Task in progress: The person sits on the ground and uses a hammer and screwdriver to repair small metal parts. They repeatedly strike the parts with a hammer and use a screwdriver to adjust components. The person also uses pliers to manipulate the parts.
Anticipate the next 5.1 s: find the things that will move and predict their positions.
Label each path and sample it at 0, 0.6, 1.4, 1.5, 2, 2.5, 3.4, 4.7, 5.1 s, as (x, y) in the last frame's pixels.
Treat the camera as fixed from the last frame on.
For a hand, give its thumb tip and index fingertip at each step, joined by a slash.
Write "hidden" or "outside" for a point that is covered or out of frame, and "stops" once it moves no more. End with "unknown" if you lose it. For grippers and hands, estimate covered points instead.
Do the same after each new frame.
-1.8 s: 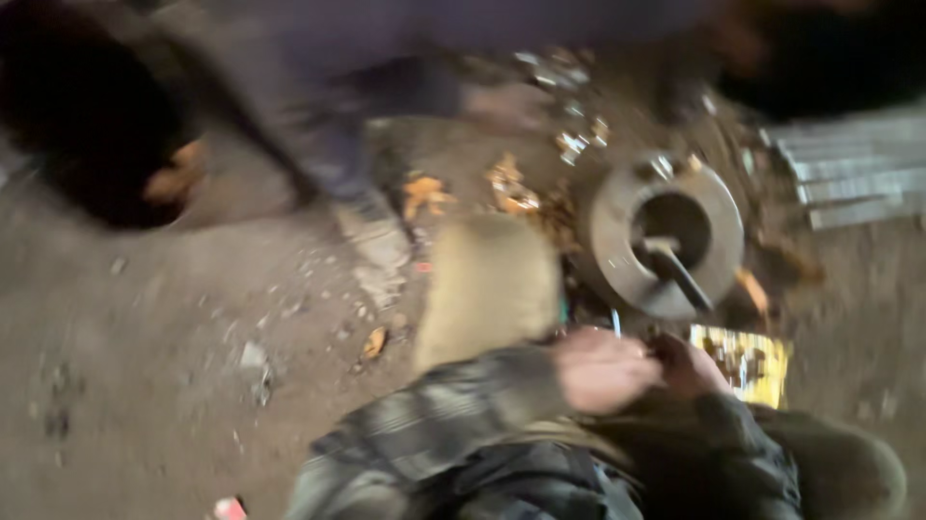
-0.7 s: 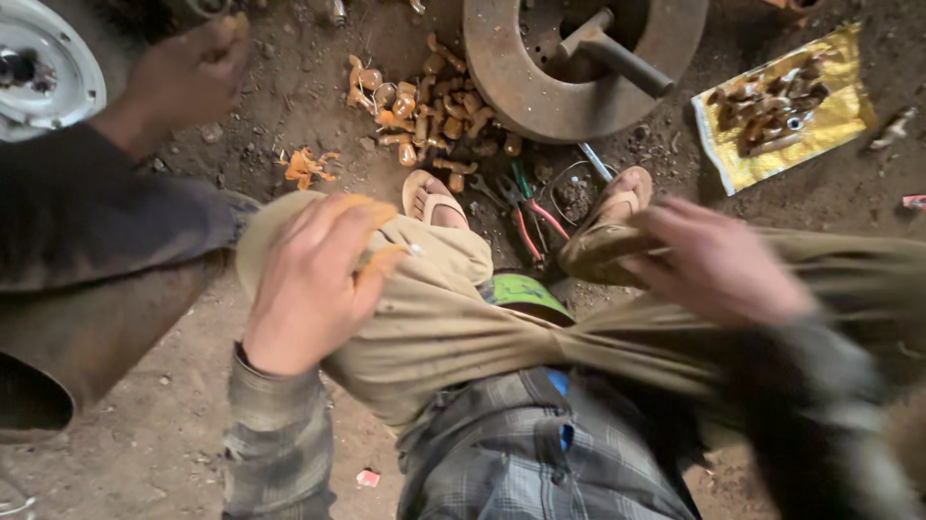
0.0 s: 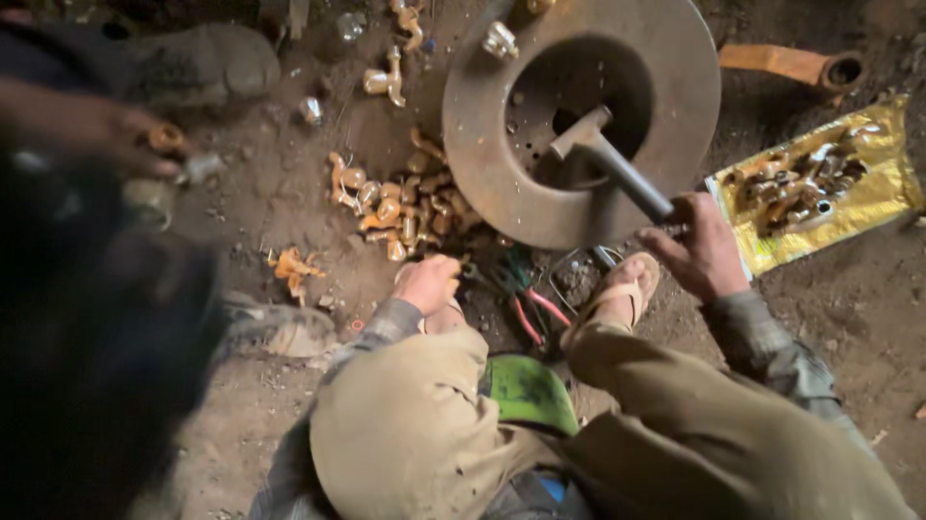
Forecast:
metal hammer: (619, 168) (615, 173) (616, 180) (616, 178) (610, 166) (601, 228) (626, 232) (576, 189) (580, 201)
orange-stained chrome tap: (501, 40) (509, 64) (533, 193) (530, 193) (484, 174) (477, 166) (476, 166) (478, 148) (477, 152)
left hand: (466, 274)/(466, 266) (512, 49)/(537, 24) (517, 170)/(533, 174) (515, 170)/(532, 177) (490, 190)/(488, 161) (479, 179)/(474, 148) (481, 181)/(475, 147) (491, 152)/(486, 114) (479, 168)/(476, 132)
right hand: (637, 228)/(667, 199) (637, 244)/(648, 224) (660, 242)/(669, 231) (657, 244)/(671, 224) (630, 218)/(649, 182) (611, 270)/(598, 228) (586, 207)/(602, 196) (583, 212)/(598, 200) (570, 224)/(586, 206)

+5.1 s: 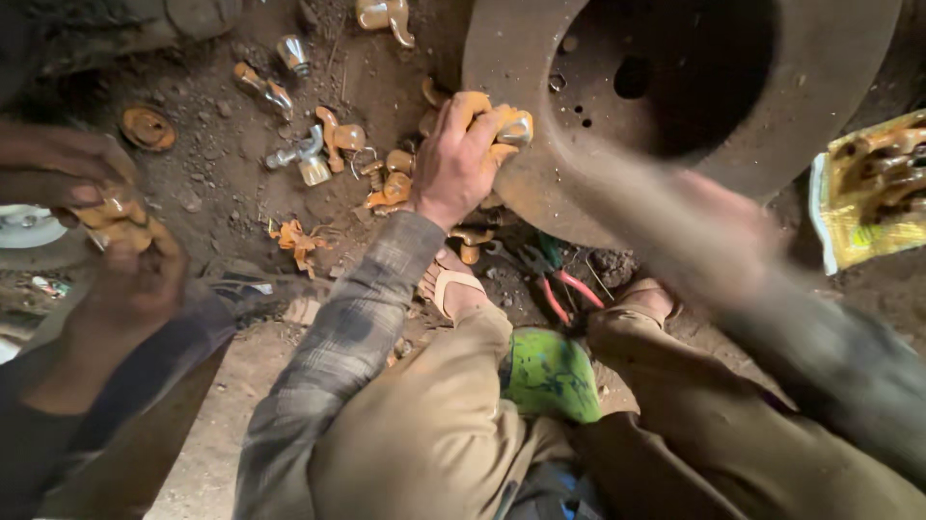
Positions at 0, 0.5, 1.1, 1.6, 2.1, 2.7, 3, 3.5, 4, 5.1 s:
metal hammer: (637, 195) (642, 199) (628, 163) (651, 204) (649, 208) (651, 206) (652, 205) (674, 195) (713, 146) (713, 146)
orange-stained chrome tap: (511, 127) (516, 129) (520, 127) (519, 197) (537, 225) (536, 224) (535, 223) (532, 227) (518, 236) (508, 303)
green-handled screwdriver: (554, 261) (554, 261) (554, 261) (554, 261) (554, 261) (554, 261) (554, 261) (554, 261) (554, 261) (726, 294)
left hand: (512, 149)/(510, 104) (516, 148)/(512, 105) (522, 144)/(521, 100) (516, 217)/(520, 177) (532, 241)/(539, 199) (534, 255)/(527, 206) (530, 251)/(529, 204) (521, 251)/(536, 209) (509, 255)/(527, 224) (516, 344)/(529, 292)
right hand: (620, 226)/(643, 201) (628, 197)/(658, 172) (621, 194)/(651, 182) (663, 247)/(686, 223) (661, 246)/(684, 221) (660, 245)/(688, 220) (659, 243)/(687, 219) (687, 239)/(715, 216) (604, 317)/(588, 287) (746, 294)/(761, 282)

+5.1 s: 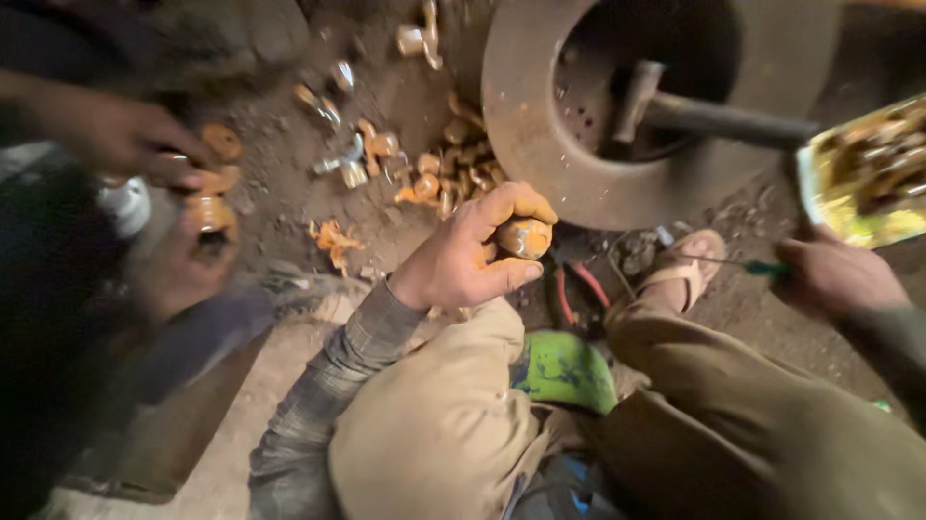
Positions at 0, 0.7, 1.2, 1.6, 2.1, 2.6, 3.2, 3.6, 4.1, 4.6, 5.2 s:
orange-stained chrome tap: (525, 238) outside outside outside outside outside outside outside outside outside (523, 470)
green-handled screwdriver: (731, 263) outside outside outside outside outside outside outside outside outside (573, 513)
left hand: (533, 276)/(543, 227) outside outside outside outside outside outside/(501, 513) outside/(499, 504) outside/(504, 519) outside (494, 463)/(531, 438)
right hand: (752, 269)/(766, 258) outside outside outside outside outside outside outside outside (611, 516)/(589, 489) (572, 505)/(568, 487)

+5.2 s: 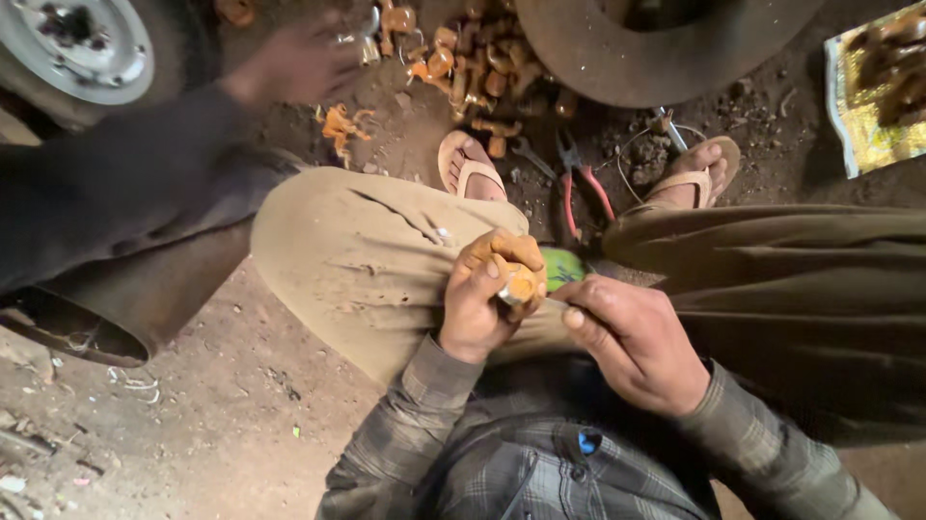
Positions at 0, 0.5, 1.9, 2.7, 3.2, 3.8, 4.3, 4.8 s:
orange-stained chrome tap: (518, 286) (525, 276) (531, 270) (541, 271) (539, 273) (535, 275) (543, 287) (544, 292)
green-handled screwdriver: (570, 302) (675, 307) (662, 288) (664, 281) (571, 277) (565, 284) (665, 300) (659, 295)
left hand: (489, 266)/(529, 264) (533, 258)/(542, 264) (520, 247)/(538, 257) (529, 250)/(543, 261) (524, 248)/(541, 259) (522, 255)/(537, 263) (541, 265)/(545, 277) (544, 265)/(553, 283)
right hand: (567, 316)/(565, 303) (562, 296)/(559, 278) (558, 275)/(562, 260) (566, 277)/(564, 259) (561, 285)/(568, 273) (556, 291)/(570, 284) (566, 297)/(570, 285) (575, 306)/(569, 288)

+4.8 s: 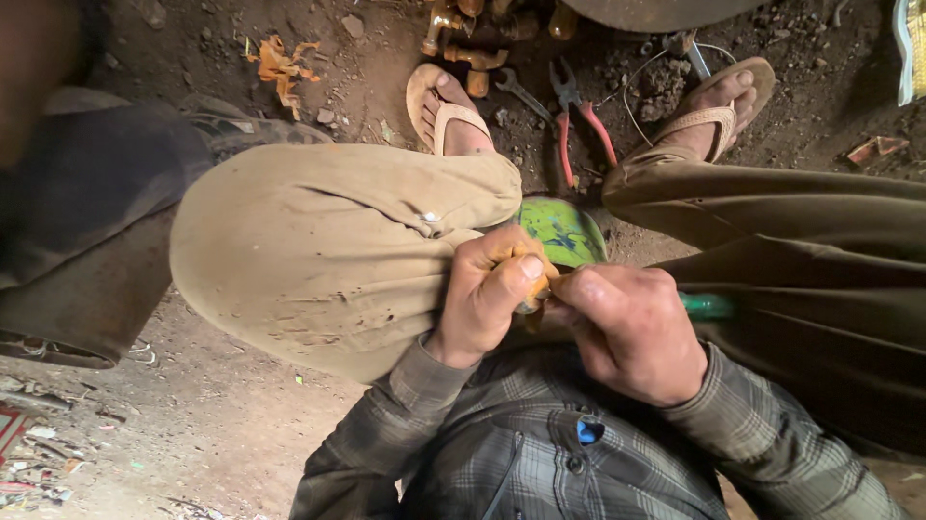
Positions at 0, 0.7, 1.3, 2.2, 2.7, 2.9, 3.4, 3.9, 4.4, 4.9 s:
orange-stained chrome tap: (534, 293) (536, 293) (540, 291) (537, 281) (529, 287) (529, 290) (523, 282) (527, 269) (522, 198) outside
green-handled screwdriver: (674, 305) (688, 285) (682, 277) (678, 313) (657, 298) (657, 292) (577, 288) (637, 314) (592, 236) outside
left hand: (533, 262)/(544, 279) (543, 261)/(531, 289) (548, 242)/(555, 268) (528, 251)/(538, 254) (520, 252)/(532, 271) (524, 254)/(534, 277) (511, 228)/(546, 265) (499, 220)/(540, 249) (538, 208)/(519, 168) outside
right hand: (570, 310)/(563, 296) (583, 320)/(568, 301) (572, 310)/(568, 290) (556, 291)/(572, 281) (552, 302)/(555, 291) (547, 306)/(555, 297) (579, 293)/(579, 289) (677, 250)/(662, 242) (609, 305)/(593, 252) outside

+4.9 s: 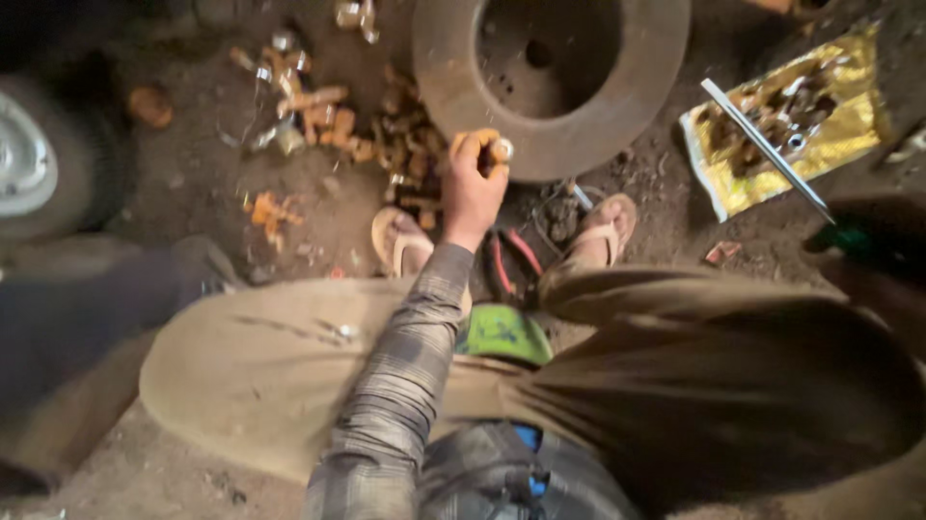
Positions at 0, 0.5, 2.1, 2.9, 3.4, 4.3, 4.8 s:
metal hammer: hidden hidden hidden outside outside (617, 122) (616, 143)
orange-stained chrome tap: (498, 150) (527, 48) (486, 60) (502, 46) (502, 46) (502, 46) hidden
green-handled screwdriver: (807, 191) (645, 136) (622, 145) (400, 64) (386, 89) (457, 70) (503, 27)
left hand: (505, 157)/(498, 127) (522, 48)/(539, 24) (514, 94)/(517, 89) (431, 66)/(440, 69) (409, 87)/(418, 83) (483, 65)/(485, 52) (553, 13)/(557, 3)
right hand: (802, 258)/(809, 219) (670, 181)/(673, 149) (643, 184)/(643, 156) outside unknown

